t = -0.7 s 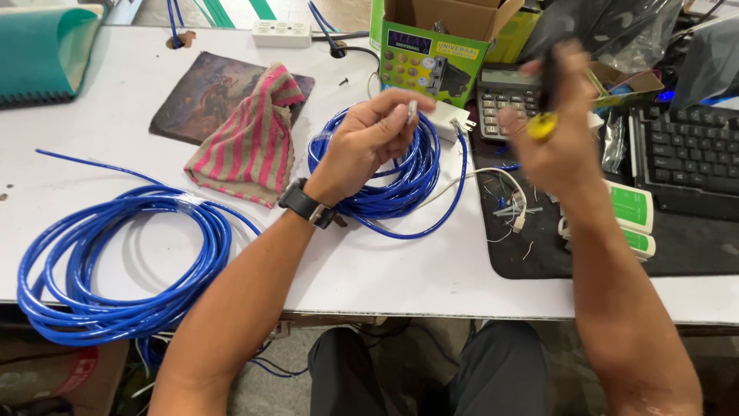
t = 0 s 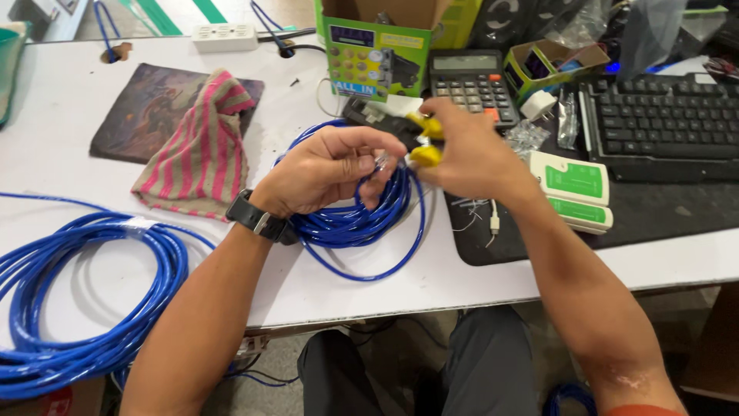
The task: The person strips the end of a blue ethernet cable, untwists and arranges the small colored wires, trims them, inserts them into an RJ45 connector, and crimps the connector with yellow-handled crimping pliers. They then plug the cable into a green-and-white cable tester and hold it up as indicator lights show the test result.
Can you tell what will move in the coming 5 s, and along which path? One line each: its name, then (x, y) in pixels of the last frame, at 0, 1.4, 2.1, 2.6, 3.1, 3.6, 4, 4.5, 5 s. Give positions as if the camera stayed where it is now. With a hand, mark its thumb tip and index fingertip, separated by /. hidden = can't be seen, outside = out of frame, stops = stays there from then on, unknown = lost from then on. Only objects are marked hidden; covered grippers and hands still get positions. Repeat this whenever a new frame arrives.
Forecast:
yellow-handled crimping pliers: (406, 129) (406, 166) stops
green-and-white cable tester: (572, 192) (533, 113) (443, 76) (435, 84) (432, 85) (436, 80) (435, 89) (373, 63) (370, 69)
coiled blue ethernet cable with connectors: (346, 216) (352, 209) (356, 209) (358, 208) (357, 212) (356, 207) stops
left hand: (371, 160)/(398, 150) (394, 146)/(416, 138) (399, 120)/(398, 99) (393, 117)/(377, 103) (393, 123)/(369, 98) (378, 116)/(370, 76) (385, 126)/(379, 94) (351, 87)/(369, 80) (358, 95)/(359, 83)
right hand: (419, 170)/(426, 111) (532, 144)/(546, 38) (482, 39)/(446, 60) (452, 59)/(462, 32) (440, 74)/(464, 31) (442, 68)/(466, 30) (443, 76)/(459, 40) (458, 65)/(464, 78) (421, 185)/(430, 183)

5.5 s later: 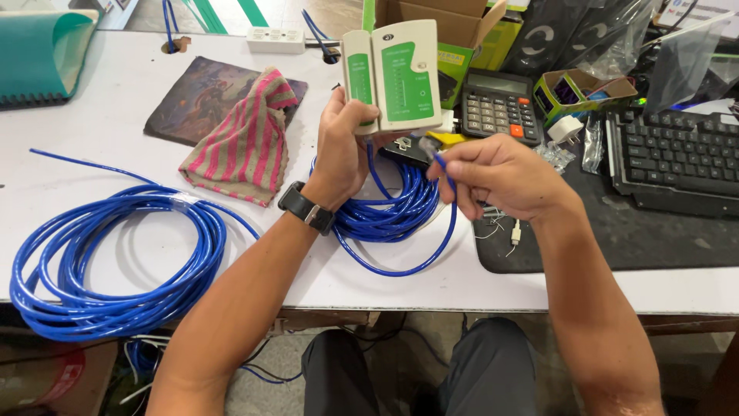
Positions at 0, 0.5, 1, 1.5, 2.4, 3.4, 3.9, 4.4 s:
green-and-white cable tester: (393, 77) (400, 74) (403, 74) (380, 86) (394, 107) (459, 124) stops
left hand: (371, 106)/(374, 86) (378, 96)/(380, 86) (396, 104)/(378, 78) (357, 65)/(338, 40) (362, 66)/(360, 75) (444, 190)/(402, 55) stops
right hand: (451, 166)/(435, 176) (427, 160)/(430, 166) (418, 158)/(422, 169) (414, 165)/(419, 172) (434, 197)/(427, 176) (500, 129)/(518, 71) stops

